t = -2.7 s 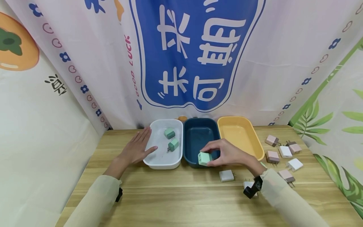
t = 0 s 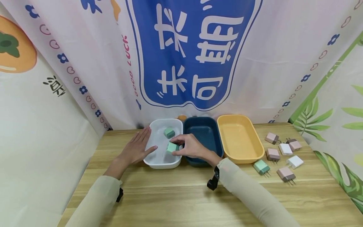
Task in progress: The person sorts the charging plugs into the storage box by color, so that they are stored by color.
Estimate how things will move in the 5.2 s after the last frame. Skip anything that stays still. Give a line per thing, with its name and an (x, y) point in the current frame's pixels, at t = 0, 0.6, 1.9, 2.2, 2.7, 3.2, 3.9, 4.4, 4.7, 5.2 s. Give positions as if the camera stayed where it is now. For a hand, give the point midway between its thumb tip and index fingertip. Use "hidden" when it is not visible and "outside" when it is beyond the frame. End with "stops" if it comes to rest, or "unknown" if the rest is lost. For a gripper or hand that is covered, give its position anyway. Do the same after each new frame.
green charging plug: (172, 148) (161, 158) stops
right hand: (166, 148) (167, 148) (184, 152) (190, 153) (203, 153) (217, 155) (236, 158) (249, 161) (254, 163) (259, 165)

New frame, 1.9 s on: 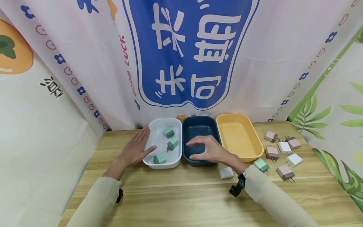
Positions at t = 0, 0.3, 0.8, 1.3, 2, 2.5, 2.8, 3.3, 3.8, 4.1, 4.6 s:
right hand: (184, 152) (189, 153) (202, 152) (216, 154) (235, 157) (248, 160) (253, 162) (258, 164) (258, 165) stops

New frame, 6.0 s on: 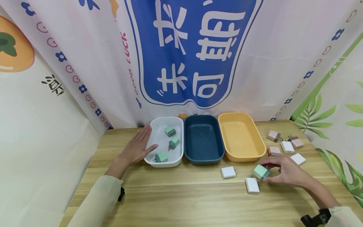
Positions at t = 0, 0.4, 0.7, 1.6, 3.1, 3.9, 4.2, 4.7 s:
green charging plug: (261, 172) (255, 174) (249, 172) (228, 162) (190, 149) (178, 147) (175, 148) (172, 148)
right hand: (255, 172) (248, 173) (242, 171) (222, 161) (185, 149) (172, 147) (170, 148) (167, 148)

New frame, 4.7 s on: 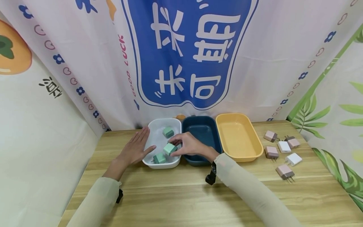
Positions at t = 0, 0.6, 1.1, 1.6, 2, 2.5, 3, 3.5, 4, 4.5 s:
right hand: (165, 149) (165, 150) (170, 150) (179, 152) (186, 154) (197, 158) (208, 163) (214, 166) (219, 171) (219, 173)

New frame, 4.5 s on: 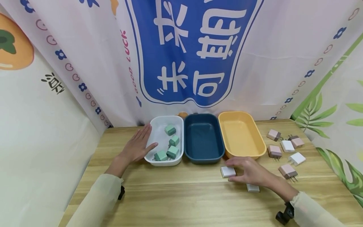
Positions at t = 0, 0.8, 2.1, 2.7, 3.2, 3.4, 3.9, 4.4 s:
white charging plug: (228, 172) (228, 172) (224, 176) (220, 171) (216, 163) (215, 159) (211, 149) (207, 142)
right hand: (221, 172) (220, 173) (215, 176) (211, 173) (208, 164) (207, 160) (202, 151) (199, 144)

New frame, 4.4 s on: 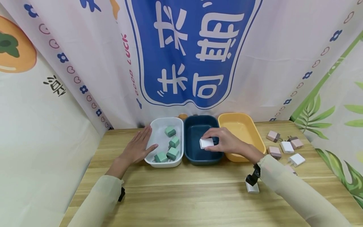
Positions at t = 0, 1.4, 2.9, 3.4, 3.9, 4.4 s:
white charging plug: (206, 143) (203, 133) (200, 134) stops
right hand: (198, 145) (195, 134) (193, 131) (194, 132) (197, 134) (202, 137)

